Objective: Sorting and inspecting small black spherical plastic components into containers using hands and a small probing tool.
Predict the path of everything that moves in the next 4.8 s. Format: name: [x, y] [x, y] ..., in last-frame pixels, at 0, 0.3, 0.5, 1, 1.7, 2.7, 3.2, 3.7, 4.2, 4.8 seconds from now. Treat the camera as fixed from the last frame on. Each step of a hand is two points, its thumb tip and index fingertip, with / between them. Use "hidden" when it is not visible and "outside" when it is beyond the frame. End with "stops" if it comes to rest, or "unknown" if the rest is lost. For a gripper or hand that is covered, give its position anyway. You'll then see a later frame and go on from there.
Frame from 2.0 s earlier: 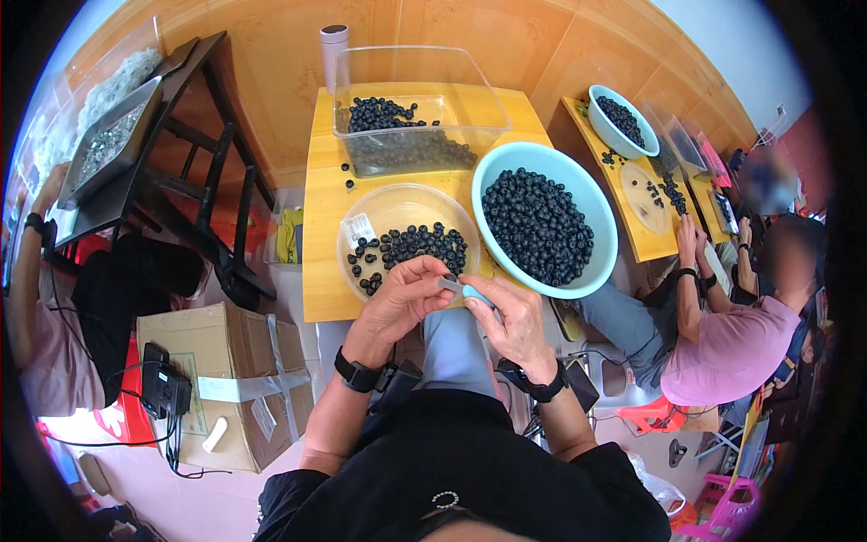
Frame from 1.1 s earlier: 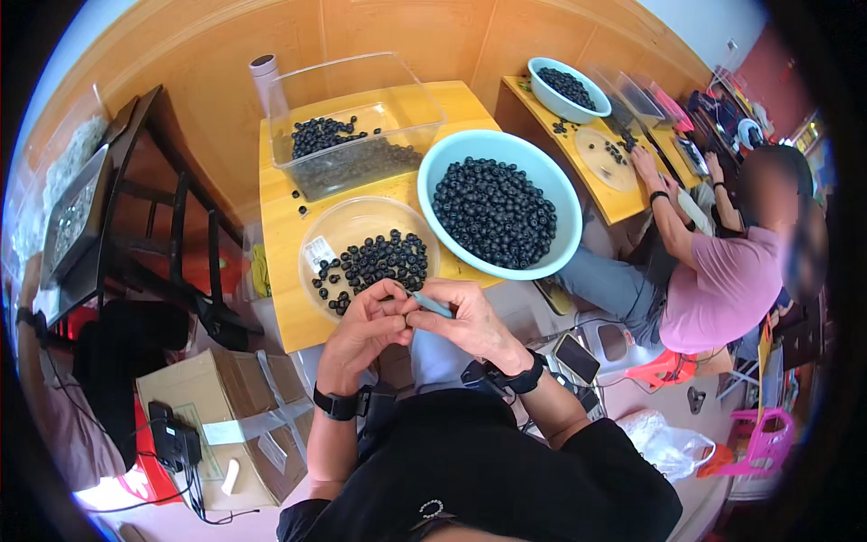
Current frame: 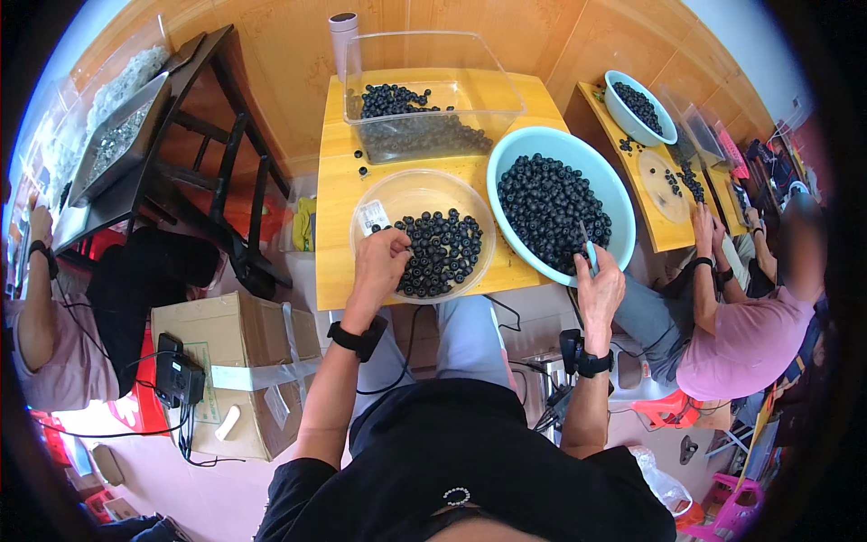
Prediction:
small knife with light blue handle: [589, 249] [588, 249] [587, 249] [586, 248] [478, 286] [504, 255] [497, 281] [489, 287] [593, 246] [593, 250]
black plastic bead: hidden hidden hidden hidden [458, 270] [457, 295] [462, 285] [467, 301] hidden hidden
left hand: [405, 253]/[406, 243] [416, 250]/[419, 242] [416, 248]/[421, 243] [414, 245]/[420, 234] [445, 272]/[456, 256] [444, 290]/[451, 282] [451, 281]/[455, 268] [458, 298]/[461, 280] [410, 255]/[410, 245] [373, 237]/[376, 229]
right hand: [582, 257]/[592, 248] [579, 259]/[589, 250] [578, 260]/[588, 252] [579, 258]/[587, 251] [478, 294]/[478, 279] [504, 267]/[507, 256] [478, 294]/[479, 276] [466, 306]/[464, 295] [578, 256]/[583, 247] unknown

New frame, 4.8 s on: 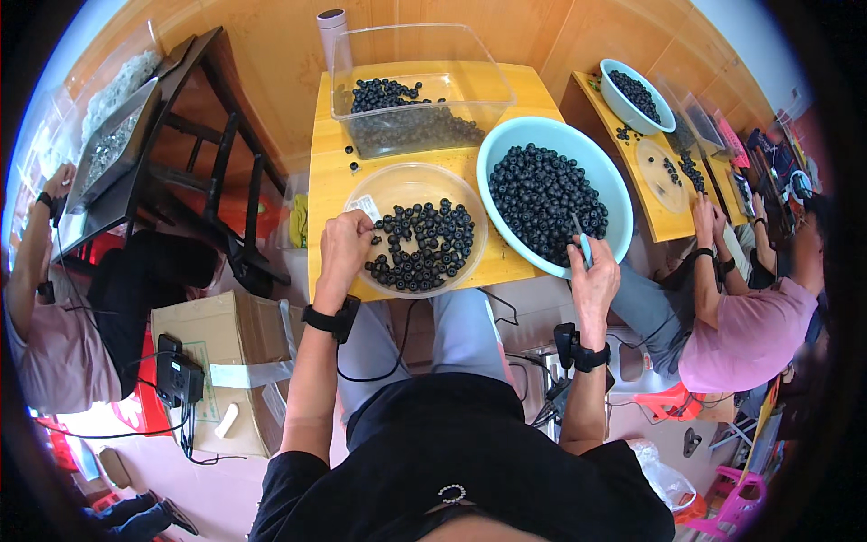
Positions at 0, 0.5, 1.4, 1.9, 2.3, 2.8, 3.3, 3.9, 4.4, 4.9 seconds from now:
small knife with light blue handle: [589, 241] [589, 244] [469, 281] [469, 281] [502, 250] [476, 290] [517, 285] [606, 241] [582, 255] [478, 278]
black plastic bead: hidden hidden [450, 266] [450, 268] [440, 285] [460, 298] [496, 291] hidden hidden hidden
black plastic bead: hidden hidden hidden hidden hidden hidden hidden hidden [410, 247] [432, 262]
left hand: [365, 232]/[368, 224] [380, 242]/[383, 230] [438, 266]/[448, 254] [437, 269]/[445, 258] [427, 284]/[437, 272] [447, 295]/[450, 278] [459, 290]/[460, 284] [385, 258]/[388, 246] [402, 247]/[407, 238] [423, 265]/[432, 249]

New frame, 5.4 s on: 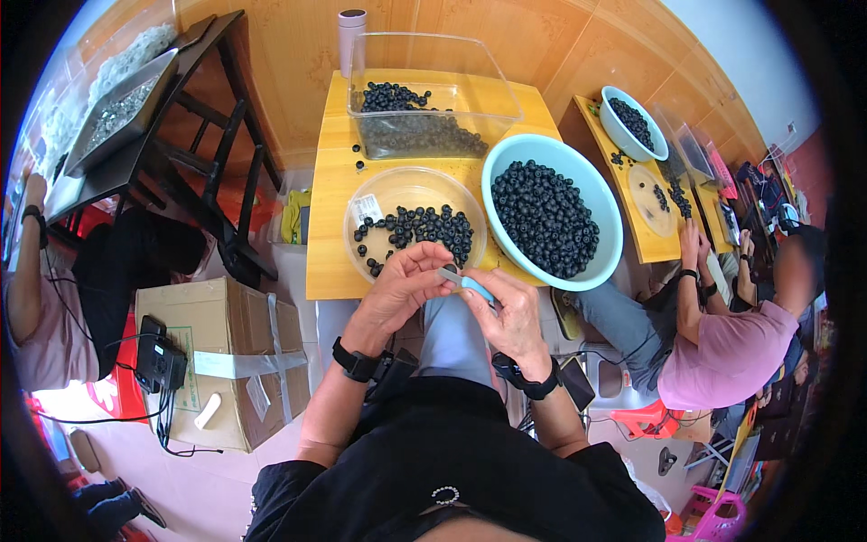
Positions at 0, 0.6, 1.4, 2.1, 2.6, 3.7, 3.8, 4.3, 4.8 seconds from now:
small knife with light blue handle: [469, 283] [496, 265] [482, 284] [572, 253] [586, 263] [442, 290] [444, 290] [446, 288] [469, 259]
black plastic bead: [450, 268] [449, 296] [455, 289] hidden hidden hidden hidden hidden hidden
black plastic bead: hidden hidden hidden hidden hidden [424, 274] [426, 276] [428, 275] [427, 299]
left hand: [440, 274]/[446, 257] [439, 297]/[443, 286] [445, 289]/[446, 274] [388, 246]/[385, 239] [392, 252]/[393, 243] [411, 274]/[417, 261] [412, 276]/[419, 262] [415, 277]/[420, 267] [414, 294]/[419, 285]
right hand: [464, 293]/[467, 277] [495, 270]/[497, 263] [458, 299]/[460, 283] [563, 264]/[573, 254] [577, 261]/[579, 257] [441, 302]/[445, 283] [441, 301]/[446, 282] [448, 298]/[447, 281] [468, 267]/[471, 260]

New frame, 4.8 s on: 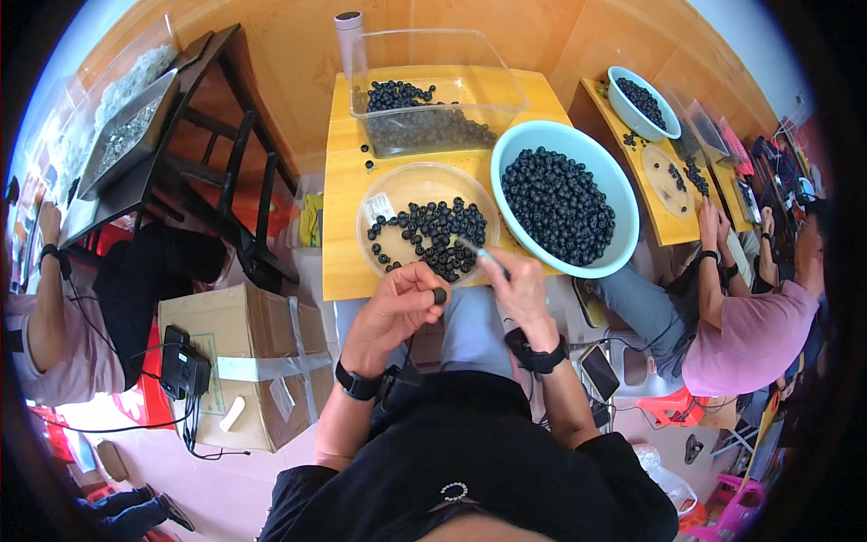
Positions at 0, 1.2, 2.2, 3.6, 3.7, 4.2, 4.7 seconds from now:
small knife with light blue handle: [482, 253] [525, 280] [586, 251] [479, 279] [479, 279] [479, 278] [503, 259]
black plastic bead: [439, 295] [501, 281] hidden hidden hidden hidden hidden
left hand: [426, 291]/[430, 282] [445, 297]/[446, 284] [416, 243]/[418, 236] [448, 269]/[455, 255] [449, 268]/[456, 255] [450, 267]/[455, 256] [451, 276]/[454, 264]
right hand: [481, 261]/[484, 254] [502, 289]/[505, 277] [583, 257]/[589, 251] [477, 291]/[479, 269] [478, 290]/[480, 268] [480, 286]/[481, 266] [499, 269]/[501, 255]

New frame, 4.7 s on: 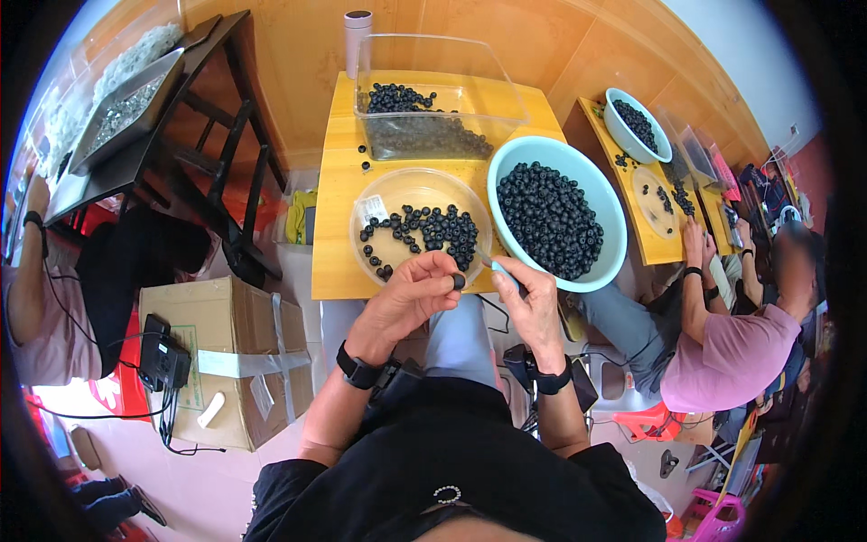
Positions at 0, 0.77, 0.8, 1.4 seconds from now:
small knife with light blue handle: [497, 267] [491, 300] [491, 301] [549, 275]
black plastic bead: [458, 280] [469, 312] [469, 312] hidden
left hand: [446, 281]/[450, 269] [462, 310]/[464, 291] [462, 311]/[464, 292] [440, 282]/[443, 274]
right hand: [493, 277]/[494, 263] [470, 317]/[466, 307] [470, 318]/[466, 307] [528, 282]/[532, 271]

